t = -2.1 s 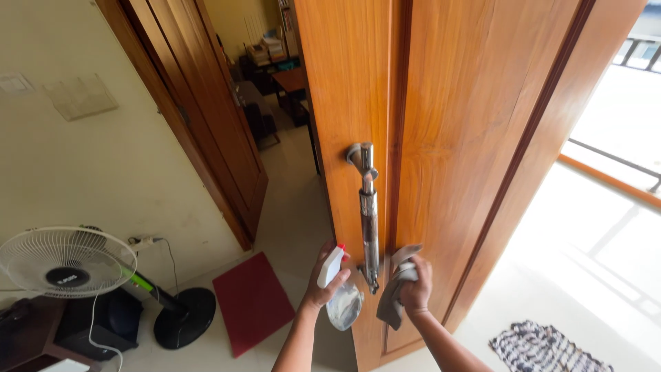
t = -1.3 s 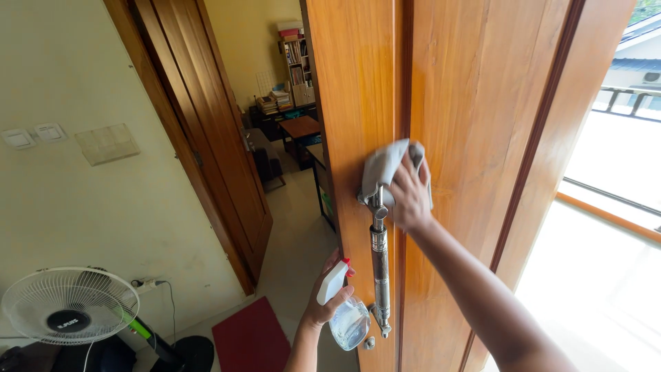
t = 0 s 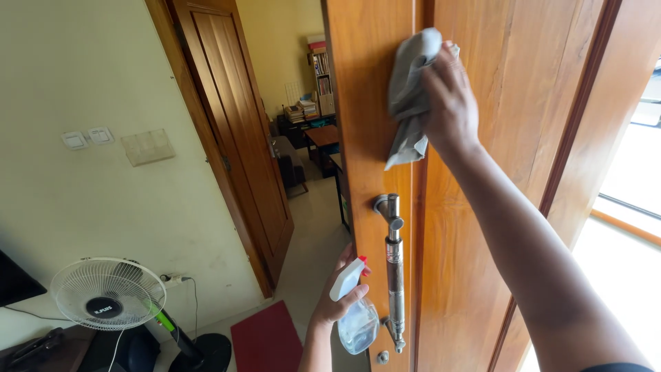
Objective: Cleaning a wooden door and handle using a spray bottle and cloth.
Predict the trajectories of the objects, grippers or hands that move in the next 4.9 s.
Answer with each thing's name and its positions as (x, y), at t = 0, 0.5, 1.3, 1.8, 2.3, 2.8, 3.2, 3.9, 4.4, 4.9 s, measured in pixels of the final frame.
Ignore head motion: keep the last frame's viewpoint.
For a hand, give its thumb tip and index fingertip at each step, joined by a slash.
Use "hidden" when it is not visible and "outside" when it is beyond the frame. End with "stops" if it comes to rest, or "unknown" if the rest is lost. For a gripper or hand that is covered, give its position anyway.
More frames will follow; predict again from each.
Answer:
clear spray bottle with white and red nozzle: (354, 310) (356, 326) (377, 327) (379, 322) (380, 324) (372, 334) (364, 344) (326, 356) (326, 354) (315, 339)
gray cleaning cloth: (413, 91) (475, 96) (516, 155) (554, 171) (492, 277) (493, 263) (430, 279) (428, 267) (397, 346) (391, 309)
left hand: (367, 288)/(356, 244) (363, 302)/(345, 260) (384, 305)/(373, 280) (381, 300)/(359, 278) (381, 306)/(366, 287) (378, 319)/(368, 300) (371, 329)/(362, 309) (331, 342)/(328, 316) (335, 344)/(337, 317) (322, 336)/(326, 310)
right hand: (422, 93)/(423, 72) (474, 104)/(473, 95) (509, 164)/(511, 157) (518, 186)/(548, 166) (467, 285)/(484, 269) (479, 252)/(496, 240) (407, 282)/(410, 264) (401, 311)/(403, 290) (396, 353)/(395, 335) (381, 299)/(382, 299)

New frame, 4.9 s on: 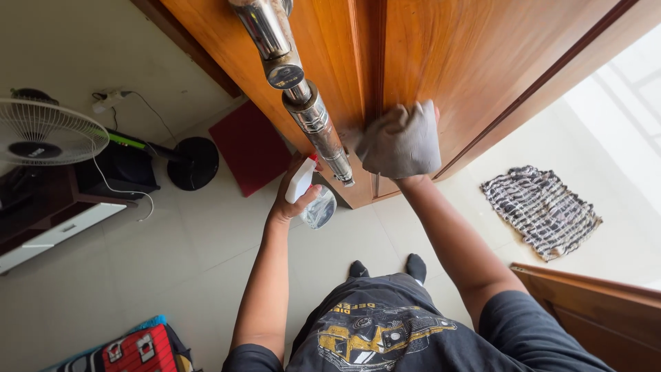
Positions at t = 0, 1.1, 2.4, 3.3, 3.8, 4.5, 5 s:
clear spray bottle with white and red nozzle: (311, 194) (314, 183) (383, 200) (468, 171) (444, 180) (432, 187) (435, 189)
gray cleaning cloth: (401, 143) (432, 143) (540, 117) (507, 213) (536, 109) (467, 157) (484, 159)
left hand: (319, 189)/(318, 158) (319, 177)/(323, 157) (391, 198)/(390, 184) (483, 169)/(479, 161) (454, 178)/(450, 168) (439, 186)/(437, 174) (442, 188)/(440, 176)
right hand: (388, 132)/(389, 131) (414, 136)/(419, 129) (490, 124)/(522, 114) (508, 214)/(533, 210) (493, 118)/(519, 110) (468, 156)/(470, 154) (468, 153)/(474, 149)

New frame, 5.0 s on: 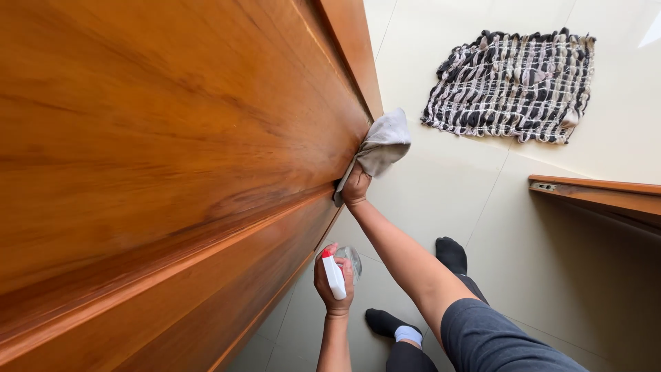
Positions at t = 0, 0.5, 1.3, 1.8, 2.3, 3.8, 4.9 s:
clear spray bottle with white and red nozzle: (340, 271) (347, 266) (346, 268) (342, 273) (331, 281) (287, 312) (284, 305)
gray cleaning cloth: (379, 147) (381, 163) (371, 193) (377, 163) (325, 251) (329, 243) (350, 166)
left hand: (347, 260)/(334, 247) (356, 257)/(342, 245) (354, 257)/(340, 246) (348, 264)/(335, 252) (338, 271)/(326, 261) (290, 304)/(272, 293) (285, 294)/(267, 286)
right hand: (357, 160)/(361, 145) (375, 163)/(370, 160) (372, 194)/(376, 194) (368, 166)/(369, 163) (325, 250)/(322, 251) (327, 244)/(326, 242) (365, 160)/(365, 153)

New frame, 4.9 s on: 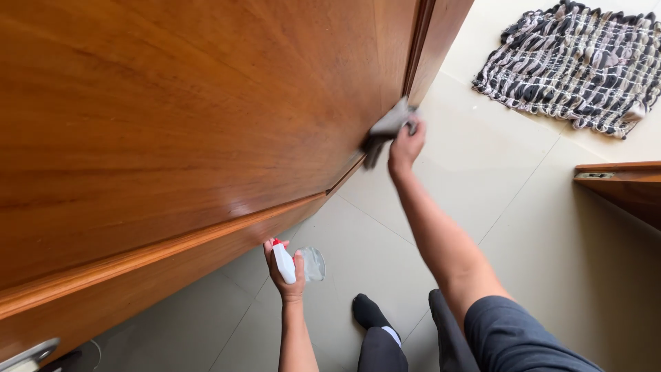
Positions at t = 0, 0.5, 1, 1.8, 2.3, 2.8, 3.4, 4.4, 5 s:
clear spray bottle with white and red nozzle: (296, 263) (354, 234) (327, 259) (278, 272) (280, 271) (283, 267) (286, 262) (277, 262) (285, 275)
gray cleaning cloth: (388, 128) (403, 232) (399, 138) (376, 139) (386, 148) (404, 123) (348, 159) (303, 201) (357, 207)
left hand: (298, 252)/(281, 240) (361, 218)/(350, 209) (341, 249)/(329, 237) (284, 261)/(269, 257) (284, 260)/(270, 258) (286, 259)/(272, 255) (289, 253)/(275, 245) (283, 251)/(270, 244) (291, 266)/(280, 257)
right hand: (406, 124)/(407, 116) (417, 217)/(421, 205) (406, 153)/(414, 132) (343, 159)/(352, 145) (389, 146)/(396, 129) (378, 137)/(392, 122) (302, 201)/(303, 185) (305, 210)/(294, 208) (339, 224)/(333, 222)

